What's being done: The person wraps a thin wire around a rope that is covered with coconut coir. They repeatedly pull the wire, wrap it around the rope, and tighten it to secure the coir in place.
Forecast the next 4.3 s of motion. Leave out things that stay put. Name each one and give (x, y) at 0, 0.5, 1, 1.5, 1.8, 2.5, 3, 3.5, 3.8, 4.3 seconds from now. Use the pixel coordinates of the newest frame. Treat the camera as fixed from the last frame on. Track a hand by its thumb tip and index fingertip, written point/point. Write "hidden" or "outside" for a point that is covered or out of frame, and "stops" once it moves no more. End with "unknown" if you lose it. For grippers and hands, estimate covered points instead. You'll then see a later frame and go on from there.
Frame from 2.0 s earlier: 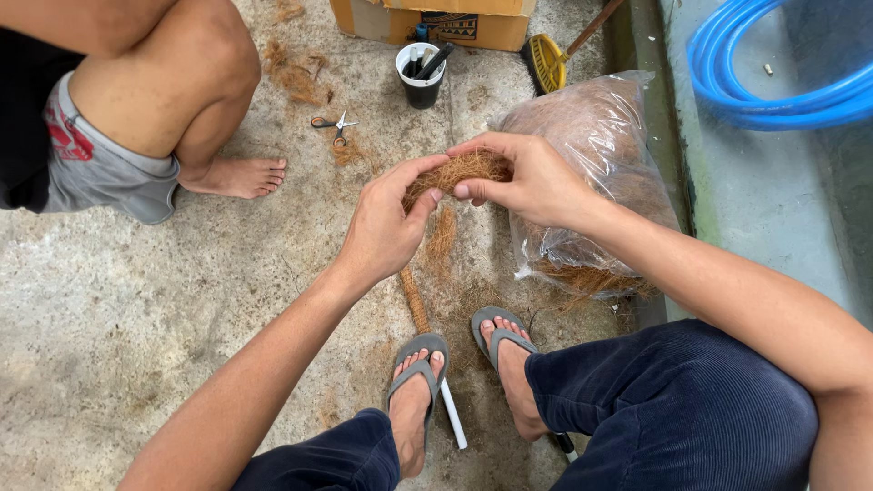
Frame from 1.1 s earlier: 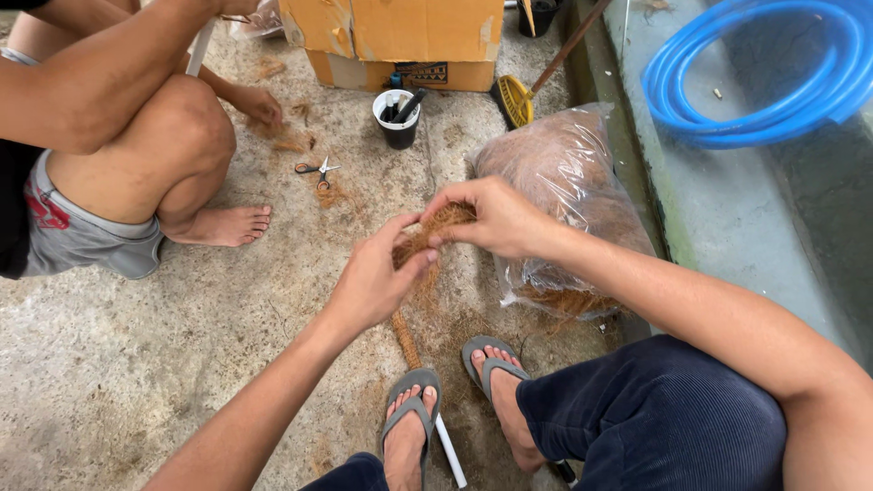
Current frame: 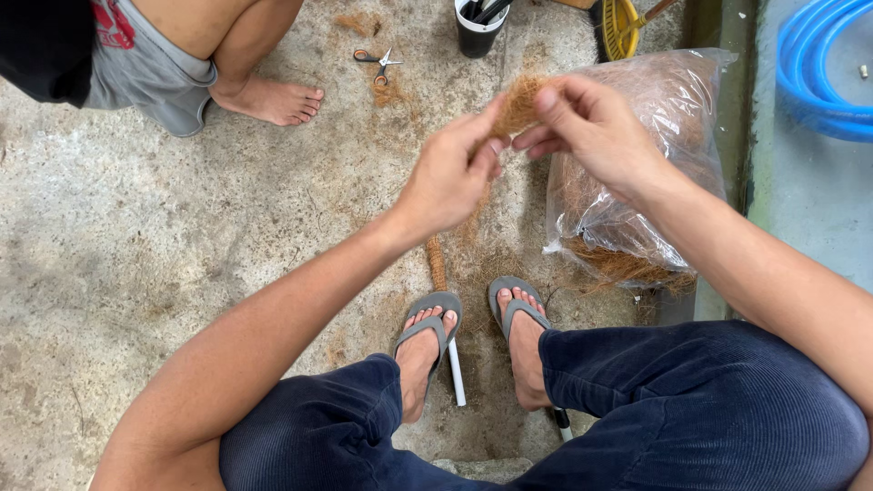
small rolled tuft of coconut coir: (518, 106) (523, 147) (517, 142) (522, 118) (513, 111) (497, 188) stops
loose clump of coconut coir: (621, 265) (621, 265) (621, 265) (621, 265) (621, 265) (621, 265) (621, 265) (616, 230) (612, 239) (622, 227)
left hand: (501, 149)/(510, 93) (496, 167)/(521, 144) (494, 156)/(496, 151) (488, 155)/(489, 112) (503, 145)/(501, 109) (485, 175)/(455, 139) (488, 210)/(474, 200) (567, 264)/(550, 273) (568, 269)/(559, 259) (579, 252)/(562, 238)
right hand: (540, 100)/(529, 89) (548, 141)/(538, 117) (537, 144)/(524, 120) (528, 120)/(522, 122) (512, 126)/(507, 123) (501, 178)/(531, 171) (612, 266)/(606, 271) (594, 265)/(595, 271) (615, 275)/(600, 276) (583, 277)/(598, 274)

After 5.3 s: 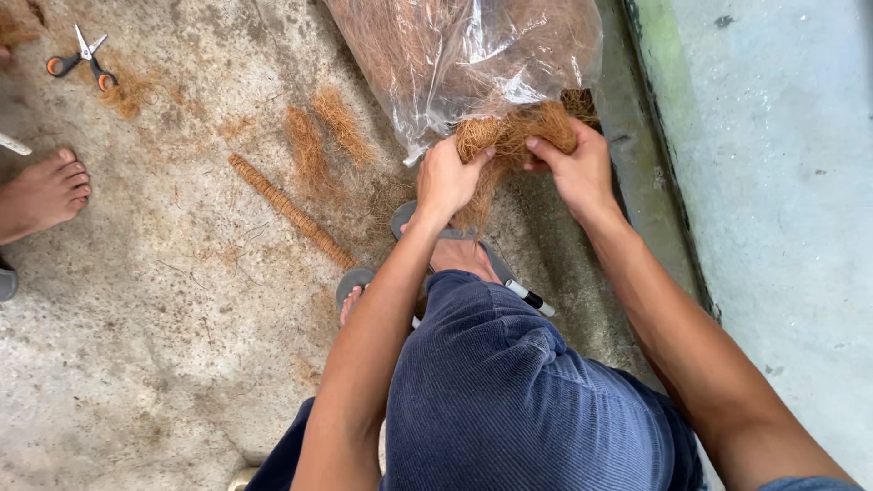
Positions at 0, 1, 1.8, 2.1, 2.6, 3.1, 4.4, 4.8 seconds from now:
loose clump of coconut coir: (516, 136) (518, 239) (518, 239) (518, 239) (467, 203) outside outside outside
left hand: (491, 153)/(477, 137) (505, 133)/(502, 134) (464, 190)/(457, 159) (476, 204)/(475, 181) (353, 274)/(349, 216) (66, 421)/(23, 325) (143, 471)/(83, 379) (231, 414)/(151, 343)
right hand: (532, 141)/(534, 121) (562, 254)/(577, 180) (503, 104)/(505, 104) (548, 161)/(553, 134) (493, 184)/(485, 88) (112, 468)/outside (63, 475)/(59, 377) (198, 352)/(172, 306)

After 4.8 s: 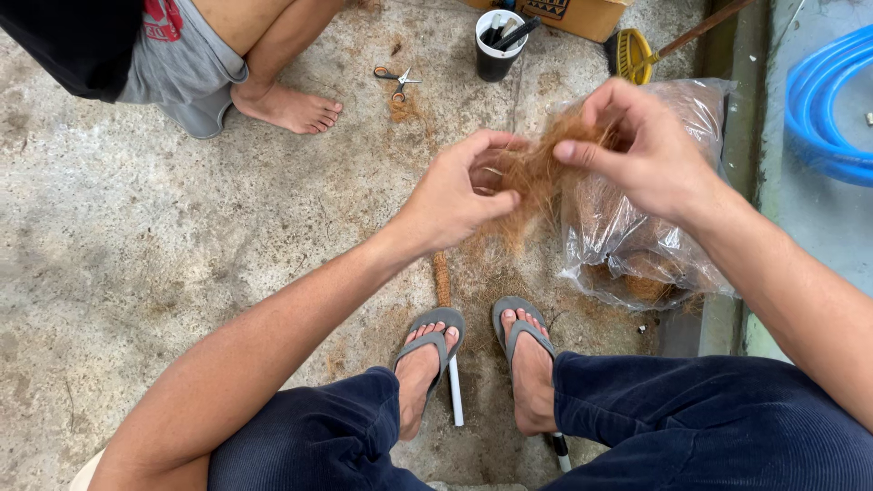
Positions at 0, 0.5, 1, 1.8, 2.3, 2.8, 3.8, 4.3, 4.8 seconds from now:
loose clump of coconut coir: (540, 164) (562, 150) (552, 147) (527, 159) (523, 163) (508, 164) (536, 144) (528, 164) (528, 164)
left hand: (511, 198)/(520, 141) (528, 159)/(450, 33) (527, 193)/(513, 145) (512, 175)/(512, 136) (513, 189)/(514, 149) (506, 170)/(507, 162) (476, 155)/(478, 127) (520, 188)/(514, 164) (508, 193)/(508, 192)
right hand: (565, 148)/(584, 124) (569, 136)/(569, 113) (576, 130)/(563, 114) (571, 139)/(564, 102) (573, 145)/(577, 116) (535, 181)/(533, 153) (581, 127)/(576, 122) (574, 140)/(566, 126) (539, 171)/(546, 113)

